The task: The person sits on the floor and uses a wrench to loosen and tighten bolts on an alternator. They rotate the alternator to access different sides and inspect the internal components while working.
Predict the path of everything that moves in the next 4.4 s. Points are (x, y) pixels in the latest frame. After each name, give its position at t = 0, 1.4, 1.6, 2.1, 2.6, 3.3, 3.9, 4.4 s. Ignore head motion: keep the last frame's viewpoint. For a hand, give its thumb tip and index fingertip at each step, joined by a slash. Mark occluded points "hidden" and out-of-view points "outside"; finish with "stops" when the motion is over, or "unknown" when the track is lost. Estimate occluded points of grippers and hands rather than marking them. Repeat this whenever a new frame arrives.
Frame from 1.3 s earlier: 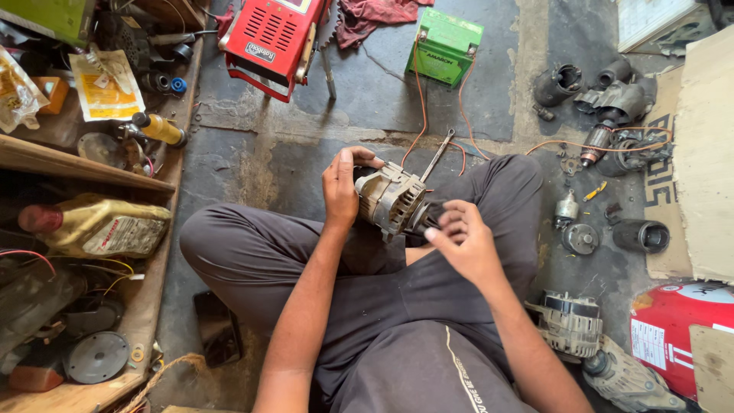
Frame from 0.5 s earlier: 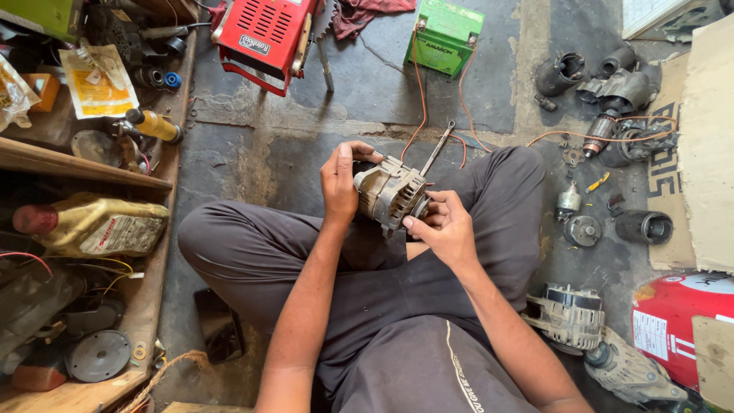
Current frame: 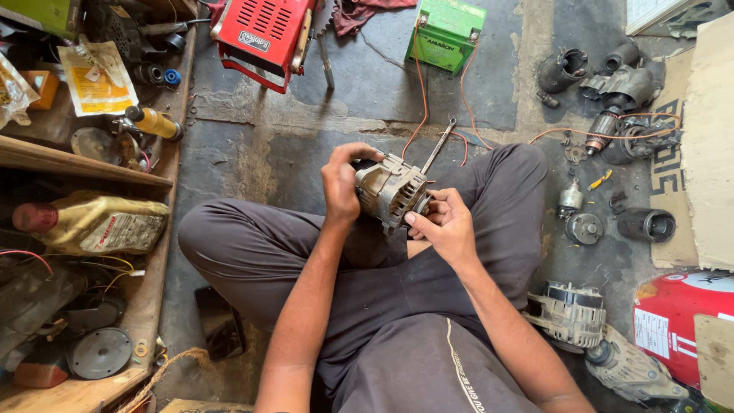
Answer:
left hand: (349, 160)/(371, 151) (379, 160)/(378, 155) stops
right hand: (411, 216)/(425, 196) (423, 217)/(438, 188) (413, 222)/(431, 191) (411, 225)/(428, 187) (417, 225)/(436, 195) (422, 224)/(429, 216) (422, 223)/(424, 218) (433, 221)/(434, 201)

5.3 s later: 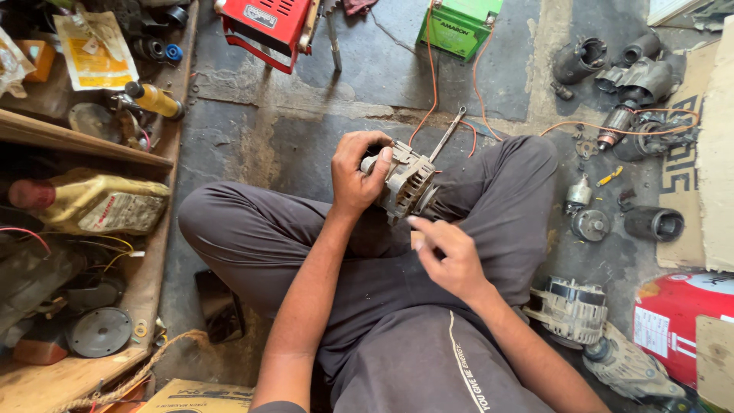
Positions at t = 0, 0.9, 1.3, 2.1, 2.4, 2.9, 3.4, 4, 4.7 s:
right hand: (419, 242)/(414, 220) (448, 213)/(439, 181) (428, 235)/(415, 217) (442, 220)/(433, 187) (433, 233)/(416, 208) (434, 231)/(414, 210) (443, 221)/(433, 197) (444, 220)/(434, 192) (439, 233)/(421, 210)

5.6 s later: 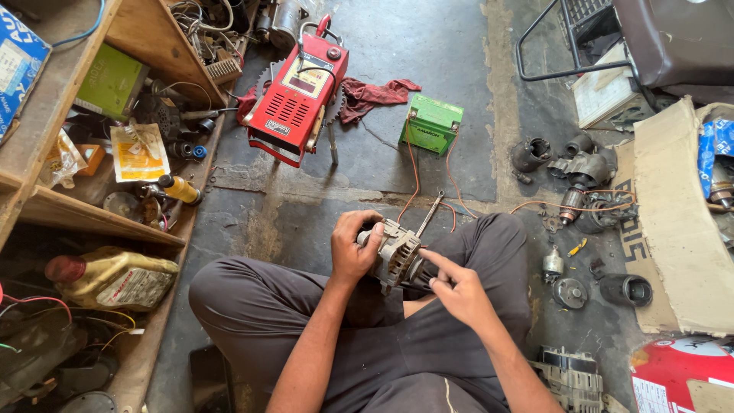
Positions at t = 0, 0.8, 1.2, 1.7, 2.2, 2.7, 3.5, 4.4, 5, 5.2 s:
right hand: (435, 284)/(426, 253) (423, 306)/(412, 284) (428, 294)/(424, 261) (431, 295)/(426, 246) (422, 307)/(405, 275) (425, 311)/(412, 279) (412, 295)/(428, 266) (407, 302)/(404, 290) (422, 279)/(425, 250) (423, 302)/(417, 268)

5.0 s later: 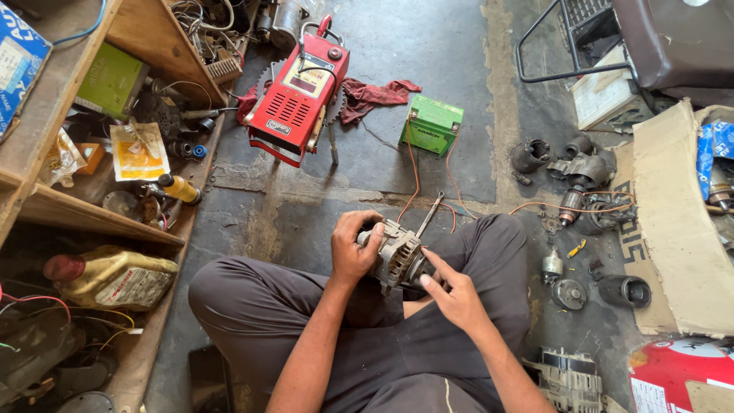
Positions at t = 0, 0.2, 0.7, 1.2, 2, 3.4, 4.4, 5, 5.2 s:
right hand: (424, 280)/(426, 251) (425, 303)/(419, 269) (434, 285)/(423, 248) (423, 305)/(401, 279) (420, 311)/(405, 282) (419, 313)/(404, 284) (433, 286)/(420, 251) (426, 304)/(410, 270) (435, 290)/(426, 251)

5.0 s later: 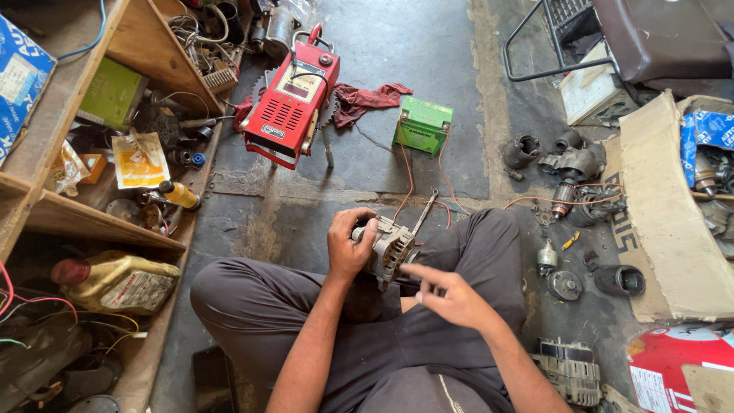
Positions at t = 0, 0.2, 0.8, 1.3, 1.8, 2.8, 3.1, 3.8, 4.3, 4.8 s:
right hand: (422, 298)/(405, 266) (431, 285)/(421, 247) (429, 286)/(418, 247) (419, 303)/(400, 274) (416, 315)/(399, 284) (432, 285)/(422, 253) (419, 310)/(400, 280) (418, 312)/(398, 281) (425, 297)/(414, 264) (434, 284)/(423, 250)

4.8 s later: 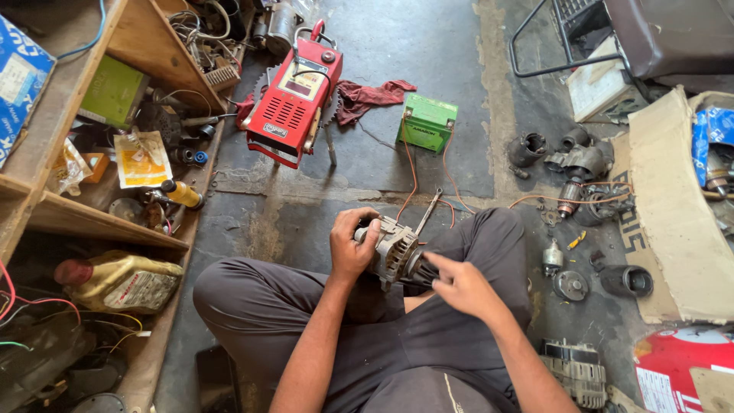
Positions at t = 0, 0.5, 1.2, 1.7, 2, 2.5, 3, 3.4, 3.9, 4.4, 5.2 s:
left hand: (375, 221)/(374, 215) (375, 221)/(374, 215) (375, 220)/(373, 214) (374, 221)/(374, 215) (375, 220)/(373, 215) (376, 222)/(375, 216) (375, 222)/(374, 216) (375, 219)/(374, 213) (371, 228)/(372, 220) (350, 211)/(377, 215) (376, 207)/(385, 201)
right hand: (437, 283)/(426, 248) (430, 283)/(416, 251) (429, 286)/(414, 250) (414, 304)/(405, 281) (407, 286)/(418, 249) (421, 258)/(415, 270) (404, 284)/(414, 251) (426, 248)/(431, 242) (420, 251)/(418, 270) (370, 252)/(385, 244) (412, 253)/(407, 254)

